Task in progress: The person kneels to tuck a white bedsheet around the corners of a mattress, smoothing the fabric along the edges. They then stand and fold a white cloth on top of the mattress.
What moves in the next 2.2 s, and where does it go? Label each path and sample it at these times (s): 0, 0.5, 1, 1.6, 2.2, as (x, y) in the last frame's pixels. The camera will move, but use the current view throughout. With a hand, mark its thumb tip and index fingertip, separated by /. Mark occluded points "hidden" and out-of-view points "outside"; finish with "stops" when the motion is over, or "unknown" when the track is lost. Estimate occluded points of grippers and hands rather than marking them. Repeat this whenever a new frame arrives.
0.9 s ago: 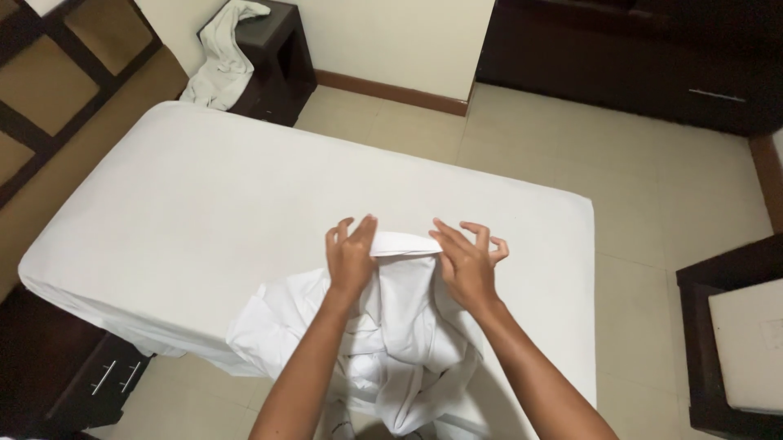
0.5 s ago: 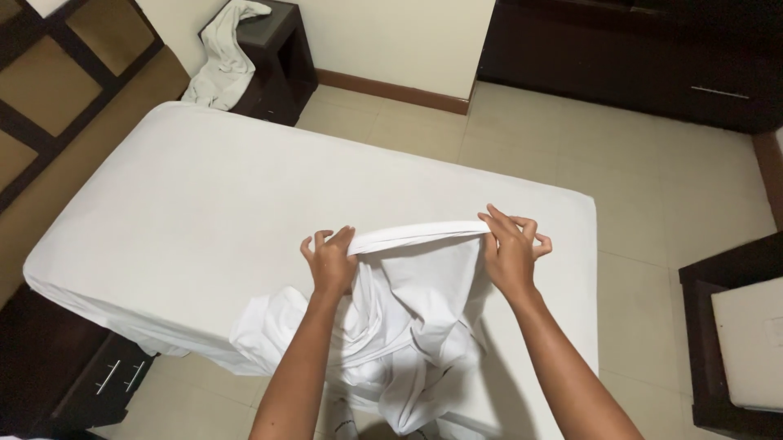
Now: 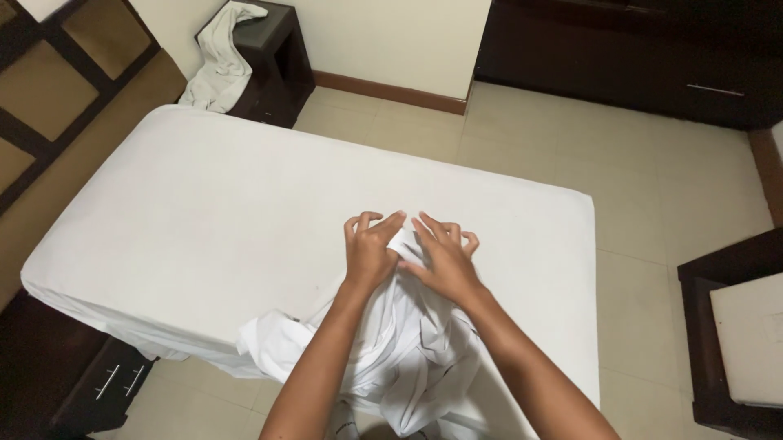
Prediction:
white bedsheet: (398, 336) (395, 330) (406, 315) (399, 328) (408, 309)
left hand: (387, 246)/(404, 216) (369, 248)/(376, 221) (353, 249)/(359, 224) (377, 241)/(388, 207) (354, 237)/(356, 219)
right hand: (405, 267)/(415, 224) (445, 228)/(436, 217) (485, 221)/(478, 209) (421, 245)/(415, 234) (488, 218)/(481, 210)

